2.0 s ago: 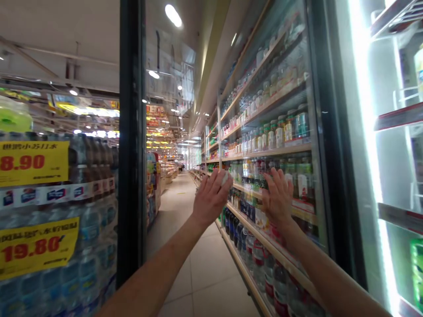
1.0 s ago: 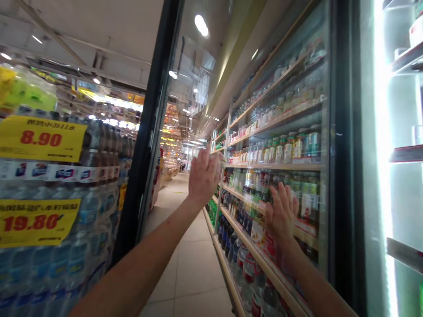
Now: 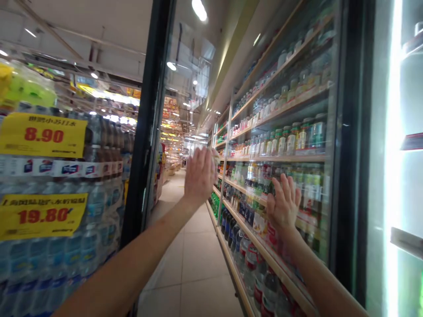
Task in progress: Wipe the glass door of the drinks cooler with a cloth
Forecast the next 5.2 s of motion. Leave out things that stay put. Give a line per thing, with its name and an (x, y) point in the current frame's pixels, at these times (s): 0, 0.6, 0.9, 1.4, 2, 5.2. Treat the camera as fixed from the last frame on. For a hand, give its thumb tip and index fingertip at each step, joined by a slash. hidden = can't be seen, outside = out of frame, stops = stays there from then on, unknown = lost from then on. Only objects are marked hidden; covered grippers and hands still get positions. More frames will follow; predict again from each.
small whitish cloth: (209, 164) (221, 186) (202, 169) (226, 192) (171, 169) (239, 176)
left hand: (215, 172)/(214, 154) (216, 193)/(221, 177) (204, 181)/(204, 164) (217, 195)/(223, 179) (184, 182)/(177, 163) (240, 185)/(243, 175)

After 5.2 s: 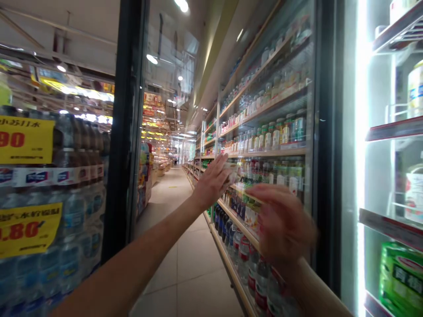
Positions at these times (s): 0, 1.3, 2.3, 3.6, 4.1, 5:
small whitish cloth: (227, 173) (242, 173) (246, 197) (227, 213) (229, 207) (234, 225)
left hand: (228, 182)/(231, 171) (208, 190)/(203, 168) (208, 198)/(204, 177) (204, 221)/(204, 201) stops

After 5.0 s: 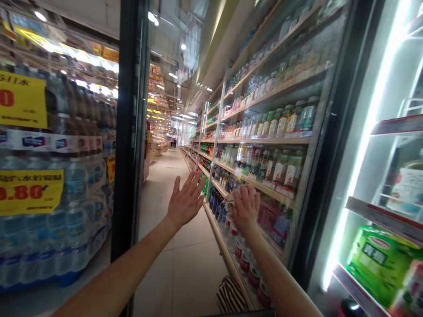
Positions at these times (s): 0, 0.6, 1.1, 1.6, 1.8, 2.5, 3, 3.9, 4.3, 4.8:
small whitish cloth: (233, 201) (252, 186) (229, 193) (214, 198) (214, 186) (209, 198) (211, 202) (253, 206) (258, 213) (251, 215)
left hand: (203, 195)/(205, 178) (203, 195)/(206, 179) (195, 196)/(194, 178) (186, 197)/(184, 178) (186, 198)/(183, 179) (185, 199)/(183, 180) (184, 199)/(182, 180) (187, 202)/(184, 182) (195, 211)/(189, 192) (202, 223)/(199, 205)
right hand: (239, 202)/(241, 188) (246, 196)/(254, 183) (231, 199)/(230, 186) (212, 204)/(208, 191) (212, 196)/(210, 184) (211, 197)/(206, 185) (211, 202)/(206, 190) (251, 211)/(252, 198) (258, 218)/(261, 205) (250, 223)/(249, 209)

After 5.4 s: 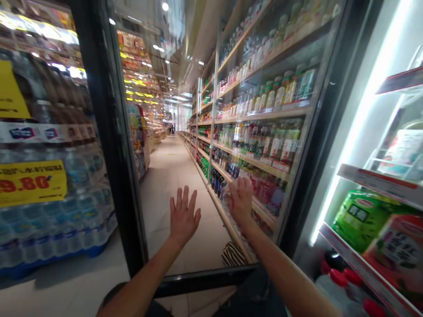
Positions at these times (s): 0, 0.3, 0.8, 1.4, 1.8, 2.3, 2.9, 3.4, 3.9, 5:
small whitish cloth: (231, 190) (227, 182) (218, 190) (186, 213) (173, 204) (169, 187) (191, 178) (217, 156) (246, 144) (263, 122)
left hand: (197, 208)/(196, 192) (195, 210)/(196, 194) (193, 218)/(195, 200) (159, 225)/(160, 205) (157, 227)/(158, 206) (151, 227)/(152, 206) (168, 192)/(165, 172) (185, 155)/(180, 136) (185, 154)/(180, 136) (188, 116)/(180, 92)
right hand: (232, 197)/(230, 185) (225, 193)/(221, 182) (218, 201)/(212, 191) (190, 214)/(179, 208) (178, 209)/(166, 201) (174, 198)/(163, 188) (193, 179)/(186, 168) (219, 160)/(218, 145) (243, 149)/(242, 136) (263, 127)/(272, 111)

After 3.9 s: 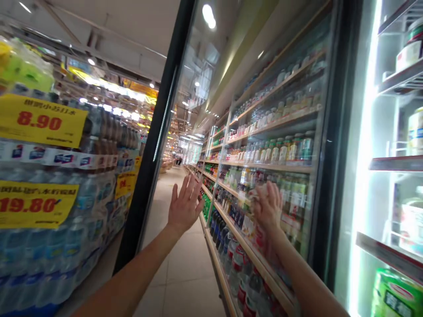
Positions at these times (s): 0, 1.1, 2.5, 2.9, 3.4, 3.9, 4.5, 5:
small whitish cloth: (258, 195) (274, 177) (232, 165) (235, 161) (237, 154) (232, 141) (203, 180) (226, 179)
left hand: (202, 199)/(201, 181) (211, 166)/(208, 149) (211, 167)/(208, 150) (211, 166)/(208, 150) (211, 166)/(208, 150) (187, 169)/(182, 151) stops
right hand: (255, 200)/(255, 187) (274, 182)/(282, 170) (240, 165)/(241, 152) (241, 164)/(240, 150) (236, 158)/(235, 145) (226, 151)/(227, 137) (207, 180)/(203, 166) (226, 188)/(223, 175)

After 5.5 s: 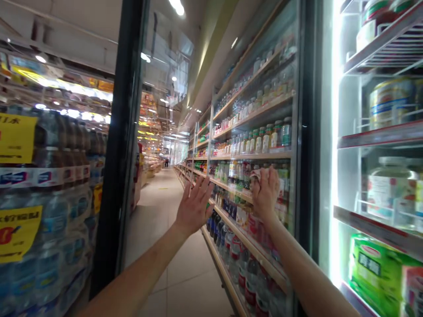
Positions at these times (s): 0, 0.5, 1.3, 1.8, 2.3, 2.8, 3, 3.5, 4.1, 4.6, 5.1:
small whitish cloth: (258, 178) (259, 199) (267, 208) (249, 207) (239, 187) (257, 182) (222, 162) (208, 163) (194, 156) (170, 149) (153, 142)
right hand: (252, 186)/(256, 172) (261, 202)/(265, 188) (262, 208)/(270, 194) (253, 208)/(261, 195) (232, 199)/(246, 180) (273, 174)/(282, 162) (271, 175)/(281, 163) (250, 176)/(255, 163) (243, 172)/(249, 159) (238, 173)/(243, 159) (237, 173)/(242, 159)

